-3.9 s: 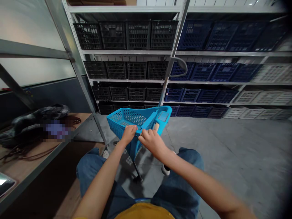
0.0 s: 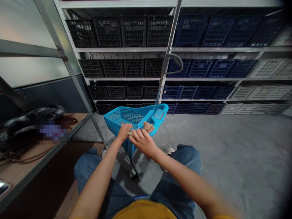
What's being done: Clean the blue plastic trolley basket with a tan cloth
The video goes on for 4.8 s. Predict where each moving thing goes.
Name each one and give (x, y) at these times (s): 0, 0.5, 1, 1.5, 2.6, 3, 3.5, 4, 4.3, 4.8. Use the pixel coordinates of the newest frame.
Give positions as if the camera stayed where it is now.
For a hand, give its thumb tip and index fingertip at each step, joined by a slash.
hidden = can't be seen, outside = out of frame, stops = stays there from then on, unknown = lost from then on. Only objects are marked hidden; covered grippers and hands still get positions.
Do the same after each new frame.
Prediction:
tan cloth: (146, 128) (157, 130) (144, 136) (146, 132) (151, 131) (155, 134) (151, 129) (156, 129) (148, 132) (155, 127)
left hand: (131, 125)/(132, 130) (132, 125)/(132, 130) (131, 125)/(132, 130) (130, 124)/(131, 130) (131, 124)/(132, 130) (130, 124)/(132, 131) (132, 125)/(133, 131) (133, 125)/(134, 131) (132, 125)/(135, 130) (137, 125)/(138, 130)
right hand: (134, 140)/(130, 137) (155, 137)/(155, 137) (139, 130)/(142, 132) (144, 144)/(143, 143) (153, 133)/(149, 129) (158, 136)/(156, 130) (159, 129)/(152, 128) (159, 132)/(156, 126) (141, 140)/(137, 135) (158, 124)/(153, 124)

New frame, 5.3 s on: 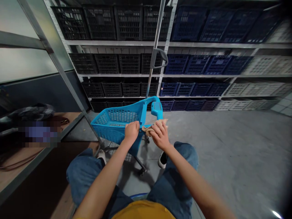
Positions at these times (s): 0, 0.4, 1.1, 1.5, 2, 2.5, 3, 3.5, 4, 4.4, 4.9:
blue plastic shopping trolley: (124, 124) (124, 123) (124, 127) (124, 129) (123, 130) (122, 130) (121, 131) (121, 131) (121, 131) (120, 131) (119, 132)
tan cloth: (151, 127) (156, 117) (151, 118) (157, 115) (153, 119) (155, 117) (157, 115) (146, 121) (148, 121) (149, 121) (162, 108)
left hand: (138, 122)/(139, 128) (147, 122)/(146, 123) (140, 124)/(137, 126) (141, 125)/(137, 127) (141, 125)/(137, 128) (139, 127)/(136, 129) (139, 127)/(135, 129) (138, 127)/(136, 129) stops
right hand: (151, 134)/(149, 132) (159, 117)/(157, 116) (151, 123)/(147, 119) (160, 119)/(157, 114) (157, 120)/(155, 118) (159, 121)/(155, 115) (157, 118)/(152, 115) (149, 123)/(145, 122) (150, 122)/(148, 122) (151, 123)/(148, 123) (160, 114)/(156, 112)

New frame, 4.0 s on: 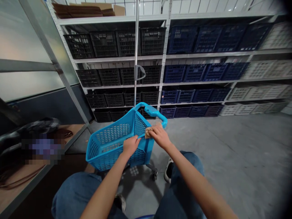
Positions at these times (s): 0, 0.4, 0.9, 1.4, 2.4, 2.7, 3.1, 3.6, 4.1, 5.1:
tan cloth: (150, 132) (151, 132) (163, 119) (161, 124) (157, 138) (164, 131) (162, 134) (151, 140) (149, 138) (148, 134)
right hand: (152, 133)/(150, 133) (153, 133)/(150, 134) (161, 125)/(157, 122) (158, 131)/(154, 128) (158, 139)/(157, 136) (164, 136)/(163, 131) (162, 137)/(161, 132) (157, 140)/(153, 135) (150, 141)/(148, 136) (150, 139)/(147, 132)

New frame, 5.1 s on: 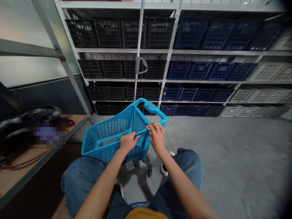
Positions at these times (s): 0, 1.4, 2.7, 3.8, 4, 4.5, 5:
blue plastic shopping trolley: (120, 136) (122, 135) (123, 135) (124, 135) (124, 134) (124, 133) (125, 133)
tan cloth: (149, 127) (140, 130) (145, 127) (141, 132) (132, 136) (125, 138) (124, 139)
left hand: (139, 136)/(135, 136) (125, 142)/(122, 142) (127, 141)/(125, 141) (120, 145)/(120, 142) stops
right hand: (151, 132)/(148, 125) (140, 134)/(138, 131) (145, 130)/(143, 129) (140, 134)/(139, 132) (131, 137)/(132, 136) (126, 140)/(127, 138) (124, 141)/(125, 139)

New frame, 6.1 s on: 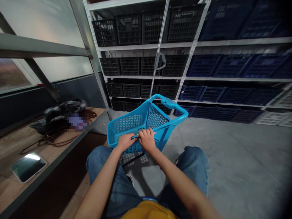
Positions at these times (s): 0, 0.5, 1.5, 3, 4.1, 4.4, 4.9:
tan cloth: (141, 134) (147, 132) (162, 133) (143, 139) (144, 140) (152, 139) (157, 136)
right hand: (140, 137)/(141, 134) (147, 134)/(146, 131) (163, 135)/(162, 128) (146, 140)/(143, 137) (147, 143)/(143, 139) (152, 142)/(149, 138) (157, 140)/(155, 135)

